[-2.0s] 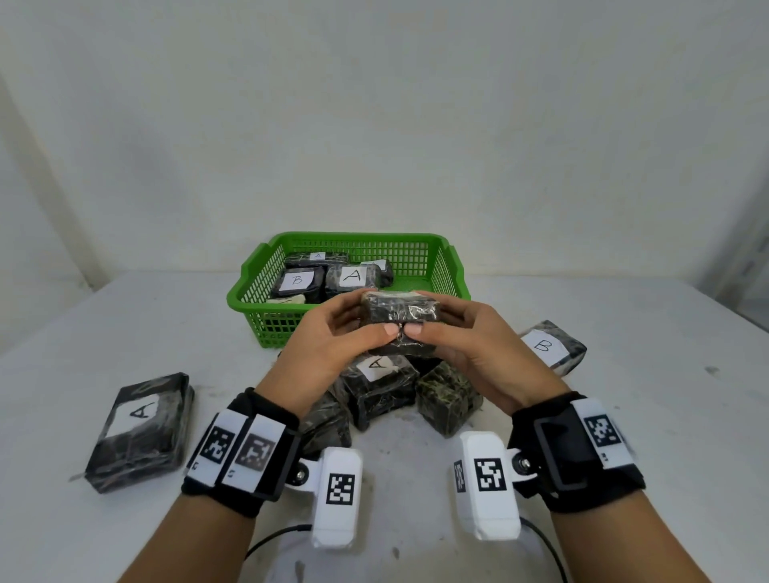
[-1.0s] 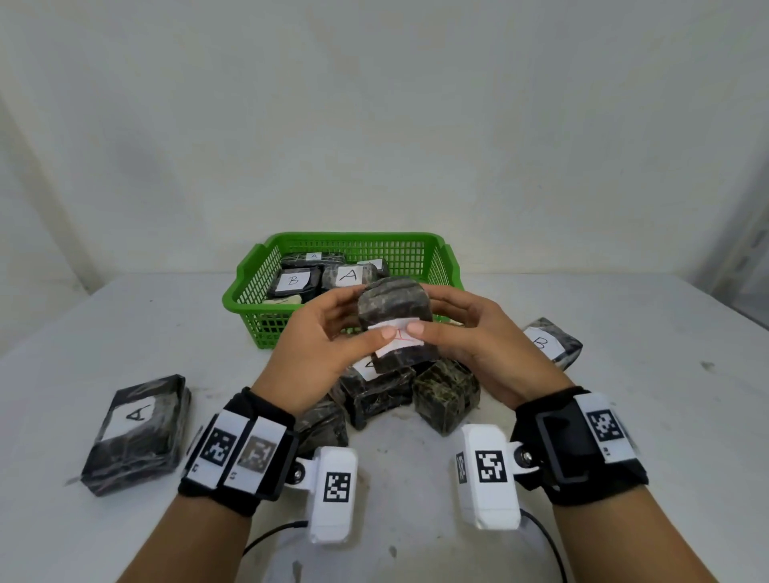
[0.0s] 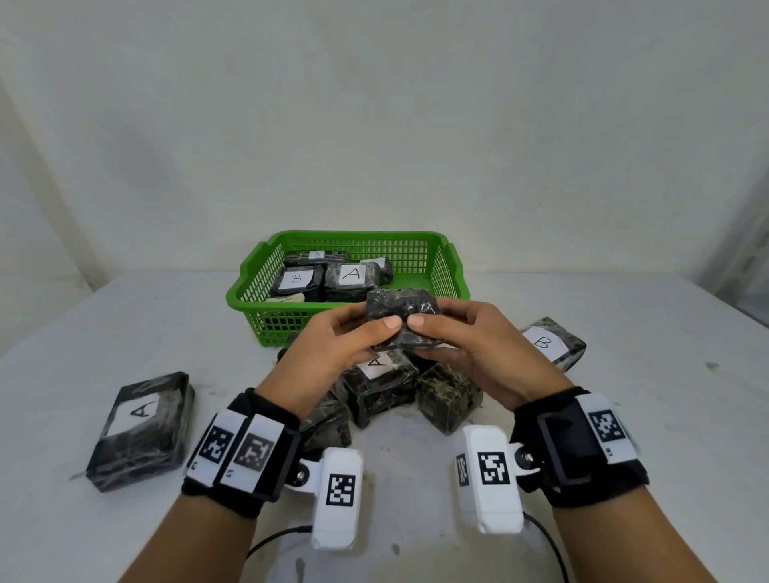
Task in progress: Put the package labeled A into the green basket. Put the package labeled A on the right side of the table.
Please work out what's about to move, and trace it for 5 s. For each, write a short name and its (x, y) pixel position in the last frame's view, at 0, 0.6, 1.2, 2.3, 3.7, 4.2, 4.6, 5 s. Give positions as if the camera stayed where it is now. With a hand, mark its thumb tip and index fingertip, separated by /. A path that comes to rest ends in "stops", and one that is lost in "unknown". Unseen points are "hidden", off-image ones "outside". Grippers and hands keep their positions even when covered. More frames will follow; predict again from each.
small dark wrapped package with red A label: (402, 319) (392, 322) (401, 330) (330, 276) (324, 294) stops
left hand: (398, 324)/(399, 312) (384, 312)/(393, 321) (397, 325)/(393, 313) (258, 274)/(256, 279) (256, 270)/(239, 284) (194, 311)/(165, 290) (157, 407)/(104, 433) (171, 441)/(122, 444)
right hand: (412, 322)/(409, 308) (411, 337)/(409, 282) (412, 318)/(415, 283) (334, 262)/(350, 274) (308, 256)/(344, 248) (186, 339)/(216, 274) (197, 409)/(158, 353) (183, 426)/(167, 374)

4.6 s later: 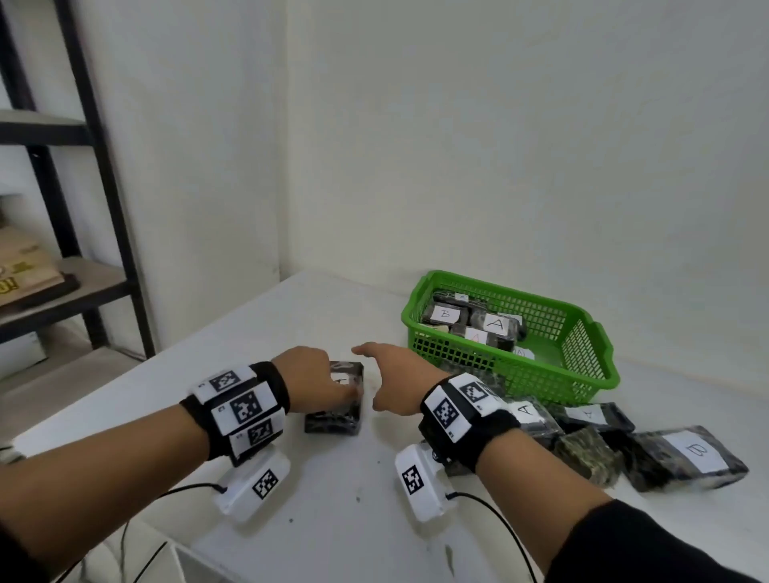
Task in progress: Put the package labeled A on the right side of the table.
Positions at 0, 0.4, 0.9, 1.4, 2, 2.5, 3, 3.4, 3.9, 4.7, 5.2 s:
long flat dark wrapped package with black A label: (338, 398) (343, 391) (339, 368) (467, 338) (594, 361) (618, 375) (611, 383) (609, 396) (604, 391) (615, 386) (606, 382)
left hand: (359, 386)/(324, 392) (360, 415)/(331, 404) (332, 379)/(335, 354) (457, 348)/(448, 325) (581, 369)/(564, 349) (596, 376)/(586, 364) (591, 416)/(580, 346) (597, 384)/(584, 367) (599, 383)/(582, 369) (612, 381)/(585, 356) (595, 384)/(573, 354)
right hand: (380, 398)/(357, 345) (360, 407)/(351, 362) (347, 387)/(346, 345) (479, 344)/(475, 323) (610, 376)/(602, 353) (654, 391)/(636, 368) (635, 390)/(614, 376) (627, 395)/(613, 376) (618, 411)/(607, 376) (638, 403)/(619, 374) (643, 396)/(619, 370)

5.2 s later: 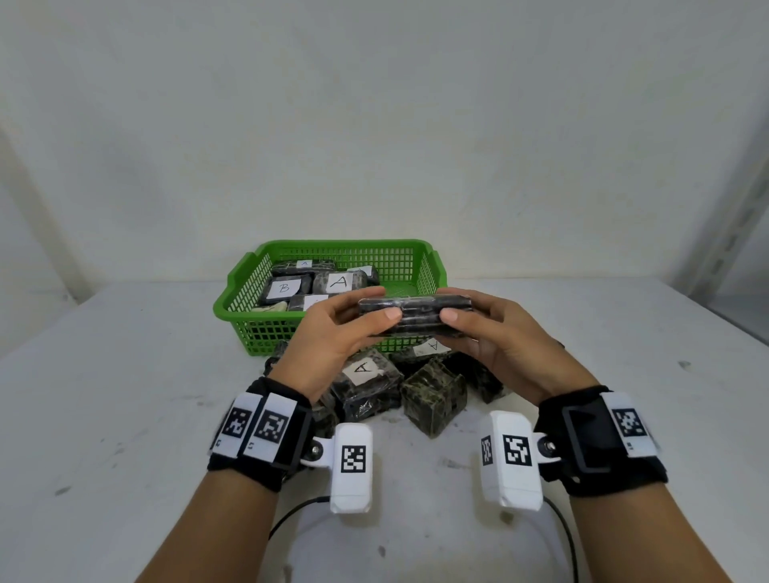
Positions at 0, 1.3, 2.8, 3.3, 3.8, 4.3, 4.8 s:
long flat dark wrapped package with black A label: (415, 314) (421, 330) (430, 323) (420, 325) (425, 327) (421, 316) (432, 316)
left hand: (402, 320)/(389, 293) (400, 321)/(400, 303) (431, 329)/(411, 300) (423, 336)/(402, 297) (435, 363)/(402, 275) (414, 341)/(403, 282) (428, 332)/(426, 304)
right hand: (449, 317)/(436, 295) (438, 324)/(430, 307) (442, 313)/(418, 313) (433, 334)/(423, 303) (432, 318)/(419, 324) (440, 293)/(417, 307) (443, 316)/(415, 311)

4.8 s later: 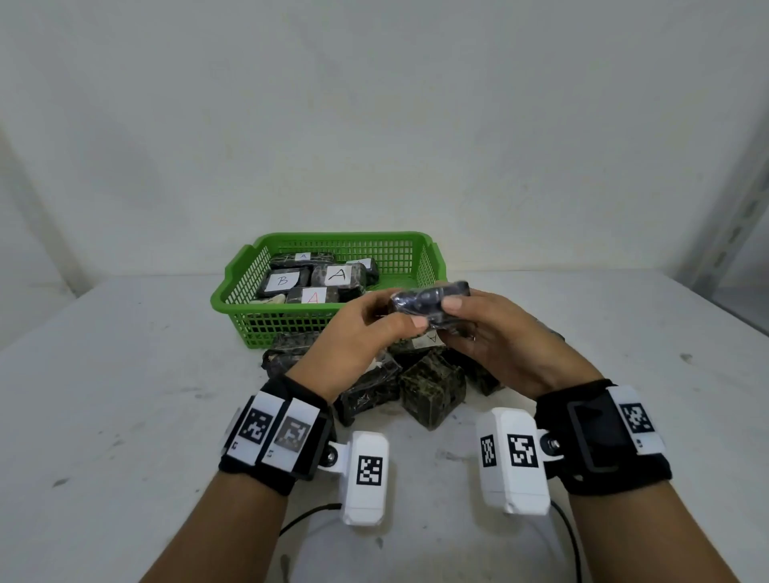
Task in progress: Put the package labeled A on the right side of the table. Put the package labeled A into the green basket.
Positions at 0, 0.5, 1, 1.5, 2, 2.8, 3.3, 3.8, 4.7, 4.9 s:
long flat dark wrapped package with black A label: (430, 307) (428, 308) (421, 309) (407, 290) (493, 311) (671, 335) (667, 335) (661, 336) stops
left hand: (426, 322)/(425, 295) (423, 307)/(405, 292) (418, 321)/(419, 303) (380, 268)/(405, 295) (475, 296)/(471, 299) (667, 315)/(647, 316) (654, 318)/(637, 311) (644, 304)/(627, 302) (321, 339)/(313, 289) (288, 383)/(293, 326)
right hand: (441, 307)/(413, 302) (445, 308)/(421, 299) (439, 313)/(422, 293) (440, 315)/(439, 289) (515, 292)/(499, 302) (688, 323)/(692, 340) (703, 331)/(729, 335) (699, 295)/(716, 303) (355, 338)/(379, 265) (275, 401)/(295, 312)

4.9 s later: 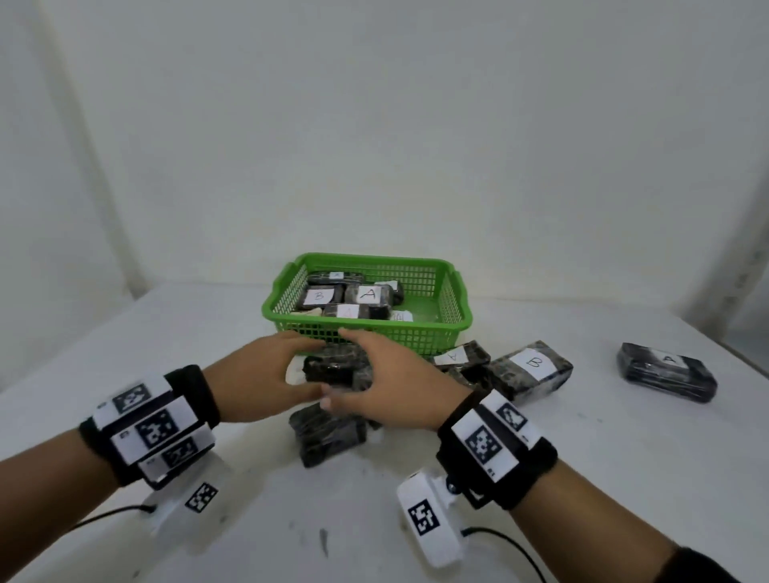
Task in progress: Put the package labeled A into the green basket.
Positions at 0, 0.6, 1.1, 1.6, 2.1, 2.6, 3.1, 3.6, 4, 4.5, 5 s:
small dark wrapped package with black A label: (327, 434) (318, 404) (349, 331) (361, 332) (368, 335) (370, 325) (371, 333) (366, 331) (367, 332) (371, 338) (371, 340)
left hand: (334, 385)/(337, 337) (313, 411)/(318, 386) (337, 339)/(338, 322) (349, 341)/(351, 319) (356, 343)/(358, 316) (362, 352)/(358, 306) (364, 358)/(360, 309) (360, 358)/(356, 306) (359, 358)/(356, 304) (360, 360)/(360, 316) (361, 363)/(362, 321)
right hand: (324, 398)/(341, 325) (341, 406)/(329, 380) (358, 330)/(366, 318) (375, 344)/(373, 322) (380, 345)/(383, 314) (378, 328)/(372, 331) (374, 340)/(373, 327) (383, 332)/(380, 326) (384, 339)/(378, 326) (384, 332)/(379, 320) (386, 340)/(381, 323)

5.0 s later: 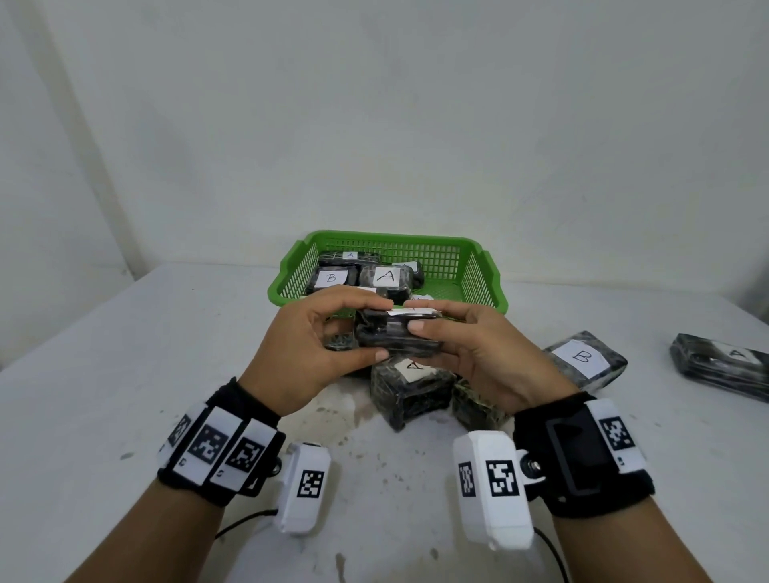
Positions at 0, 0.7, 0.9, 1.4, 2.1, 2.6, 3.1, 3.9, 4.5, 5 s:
small dark wrapped package with black A label: (399, 331) (392, 326) (397, 323) (401, 332) (394, 320) (397, 315) (403, 323) (392, 332) (385, 320) (395, 329)
left hand: (383, 357)/(385, 307) (378, 354)/(380, 307) (386, 354)/(382, 289) (385, 359)/(388, 304) (378, 348)/(379, 294) (386, 349)/(383, 286) (388, 360)/(384, 297) (383, 353)/(382, 302) (381, 340)/(372, 274) (391, 359)/(394, 301)
right hand: (413, 329)/(406, 309) (417, 310)/(396, 319) (418, 321)/(408, 313) (409, 323)/(405, 312) (411, 317)/(407, 301) (398, 325)/(403, 268) (405, 318)/(387, 310) (395, 316)/(387, 307) (396, 327)/(410, 281) (399, 335)/(390, 312)

